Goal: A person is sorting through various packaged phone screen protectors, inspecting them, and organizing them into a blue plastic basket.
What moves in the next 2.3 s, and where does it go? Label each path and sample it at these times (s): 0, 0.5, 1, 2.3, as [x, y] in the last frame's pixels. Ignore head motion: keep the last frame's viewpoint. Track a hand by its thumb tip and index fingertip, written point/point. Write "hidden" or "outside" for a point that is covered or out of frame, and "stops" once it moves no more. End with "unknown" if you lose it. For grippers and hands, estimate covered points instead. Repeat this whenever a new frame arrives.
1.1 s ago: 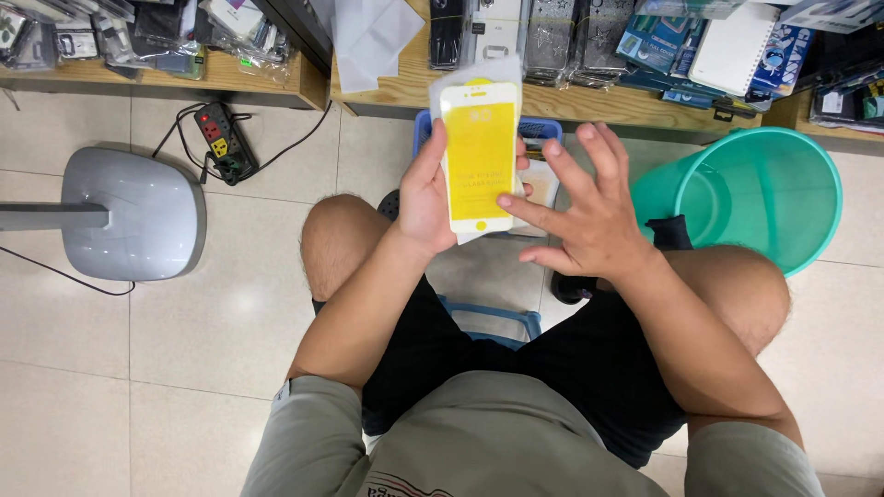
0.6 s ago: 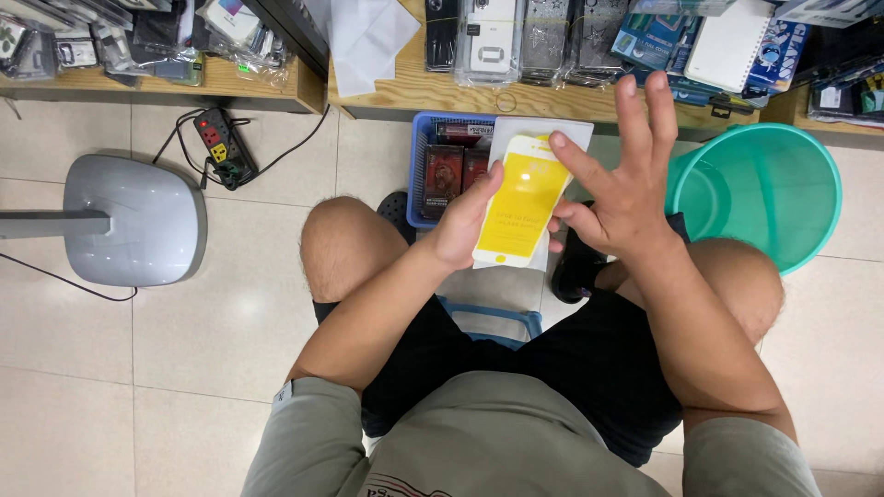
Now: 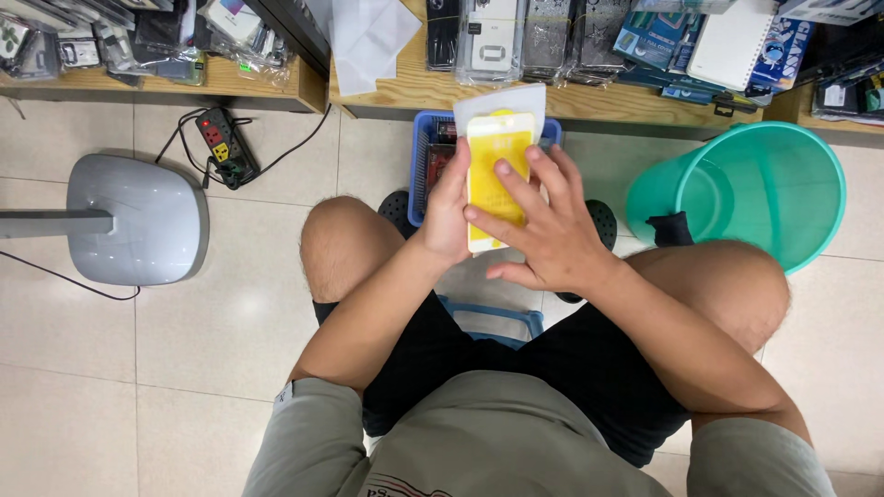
yellow screen protector: [497, 177] [453, 150] [524, 169] [617, 160]
white protective sleeve: [499, 159] [455, 133] [512, 148] [501, 160]
left hand: [463, 140]/[527, 137] [404, 111]/[479, 103] [519, 154]/[534, 131] [501, 137]/[513, 162]
right hand: [484, 277]/[464, 216] [494, 278]/[470, 226] [516, 201]/[565, 118] [677, 140]/[598, 117]

